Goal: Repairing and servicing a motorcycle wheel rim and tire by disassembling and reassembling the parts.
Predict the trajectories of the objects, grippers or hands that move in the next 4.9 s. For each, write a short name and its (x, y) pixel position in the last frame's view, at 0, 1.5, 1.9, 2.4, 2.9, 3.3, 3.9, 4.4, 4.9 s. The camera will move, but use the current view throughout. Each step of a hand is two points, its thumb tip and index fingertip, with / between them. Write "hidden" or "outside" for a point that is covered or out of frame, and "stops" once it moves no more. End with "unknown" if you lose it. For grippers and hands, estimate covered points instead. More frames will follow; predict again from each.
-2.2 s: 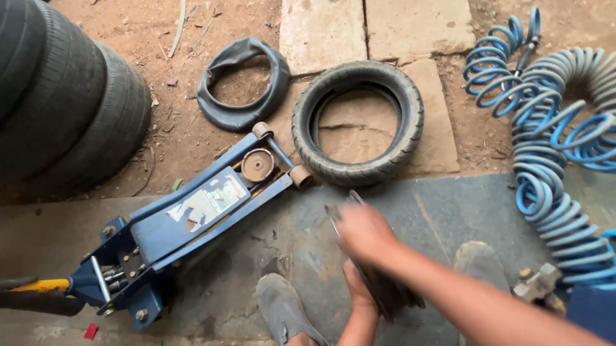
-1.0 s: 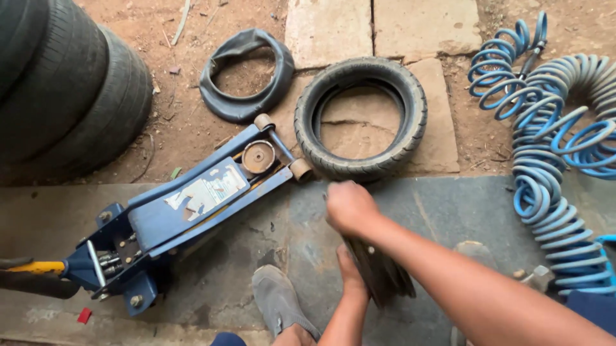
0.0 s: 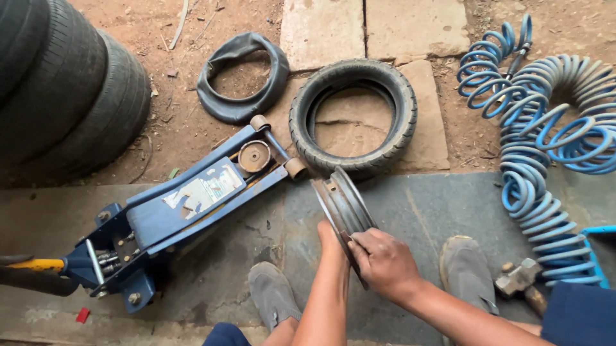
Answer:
metal wheel rim: (346, 219) (358, 243) (360, 247) (354, 246) (360, 241) (358, 240) (362, 243) (362, 236) (365, 235)
small green-backed sandpaper piece: hidden hidden hidden hidden (332, 187) (349, 225) (330, 191) (362, 205) (362, 210)
left hand: (334, 214)/(346, 214) (330, 220)/(344, 220) (345, 230)/(357, 235) (341, 233)/(359, 231) (355, 233)/(365, 238) (350, 231)/(364, 239) (348, 232)/(361, 238) (347, 220)/(365, 231) (353, 222)/(365, 231)
right hand: (352, 242)/(353, 239) (329, 207)/(333, 207) (330, 212)/(331, 209) (322, 200)/(324, 197) (332, 200)/(335, 196) (350, 226)/(356, 221) (335, 199)/(344, 197) (352, 206)/(363, 203) (340, 204)/(354, 202)

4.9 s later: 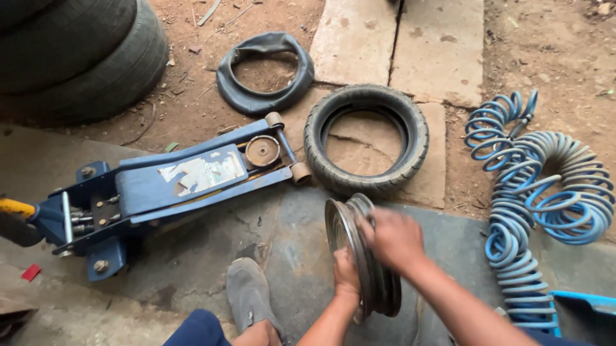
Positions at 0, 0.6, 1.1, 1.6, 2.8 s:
small green-backed sandpaper piece: (377, 233) (376, 239) (382, 229) (388, 219) (383, 245)
right hand: (358, 222)/(369, 224) (364, 233)/(373, 230) (373, 215)/(381, 211) (377, 221)/(383, 220) (367, 227)/(375, 228)

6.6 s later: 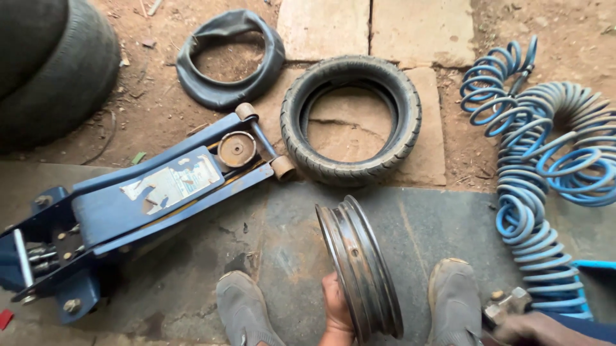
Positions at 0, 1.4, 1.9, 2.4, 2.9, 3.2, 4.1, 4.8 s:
metal wheel rim: (360, 267) (365, 273) (359, 272) (358, 341) stops
small green-backed sandpaper piece: hidden hidden (386, 306) (421, 296) (400, 292) (405, 301) (411, 310) (411, 308)
left hand: (348, 270)/(365, 280) (326, 232)/(341, 251) (316, 233)/(324, 252) (404, 311)/(409, 310) (382, 291)/(385, 293) (387, 305)/(393, 285) (407, 296)/(411, 296) (414, 301)/(413, 305)

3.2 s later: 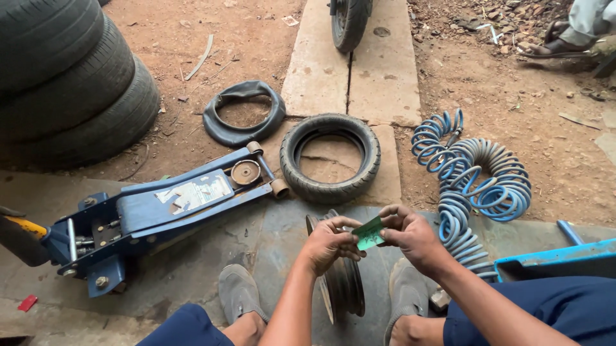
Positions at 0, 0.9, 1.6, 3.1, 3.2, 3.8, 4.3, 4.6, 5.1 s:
small green-backed sandpaper piece: (369, 233) (373, 241) (374, 243) (372, 237) stops
left hand: (357, 236)/(361, 226) (370, 230)/(374, 234) (376, 236)/(376, 242) (373, 229)/(373, 232) (372, 225)/(372, 230) (376, 226)/(376, 230) (375, 229)/(376, 230) (377, 230)/(376, 232) (372, 228)/(373, 227)
right hand: (380, 232)/(379, 217) (382, 231)/(377, 234) (380, 235)/(376, 239) (379, 235)/(373, 234) (380, 234)/(373, 233) (383, 229)/(378, 233) (380, 228)/(376, 234) (380, 230)/(379, 237) (378, 234)/(375, 232)

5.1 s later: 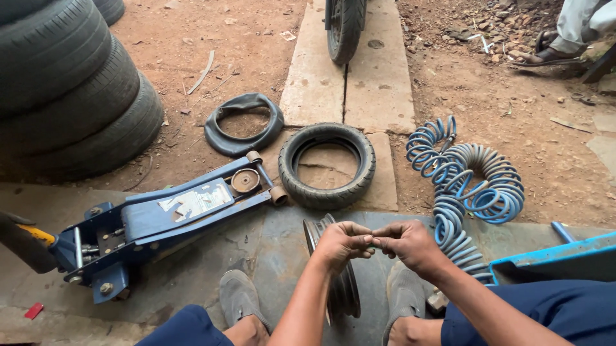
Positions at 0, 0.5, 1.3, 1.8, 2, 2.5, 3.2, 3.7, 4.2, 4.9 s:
metal wheel rim: (337, 281) (337, 281) (337, 281) (317, 266) (315, 262) (311, 259) (300, 255) (302, 256) (304, 258) (309, 259)
small green-backed sandpaper piece: (373, 244) (376, 236) (347, 241) hidden hidden hidden (342, 241) hidden hidden hidden
left hand: (369, 235)/(370, 234) (371, 230)/(372, 231) (326, 210)/(324, 216) (316, 222)/(305, 221) (317, 220)/(303, 219) (313, 215)/(306, 219) (320, 215)/(308, 219) (330, 215)/(316, 218) (339, 216)/(326, 219) (342, 217)/(331, 219)
right hand: (375, 241)/(372, 238) (378, 231)/(374, 236) (356, 242)/(351, 239) (332, 254)/(325, 252) (328, 251)/(322, 248) (330, 246)/(323, 242) (342, 241)/(349, 243) (350, 247)/(356, 247) (366, 256)/(356, 251) (358, 254)/(358, 249)

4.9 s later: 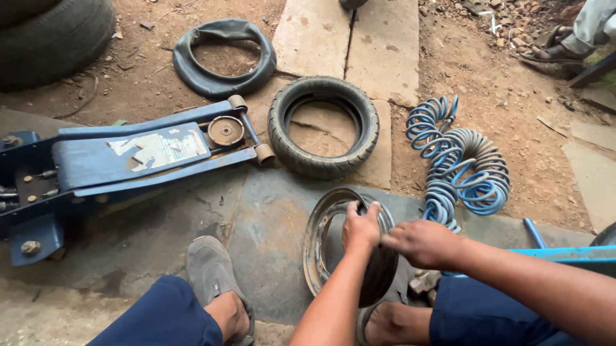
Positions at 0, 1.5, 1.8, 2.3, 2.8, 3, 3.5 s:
left hand: (376, 202)/(355, 200) (372, 201)/(351, 199) (374, 204)/(351, 201) (366, 201)/(345, 201) (373, 205)/(352, 202) (375, 205)/(353, 201) (383, 213)/(365, 207)
right hand: (388, 245)/(387, 240) (382, 246)/(386, 240) (383, 238)/(388, 247) (385, 239)/(384, 244) (382, 247)/(383, 242) (385, 251)/(385, 243) (389, 260)/(391, 251)

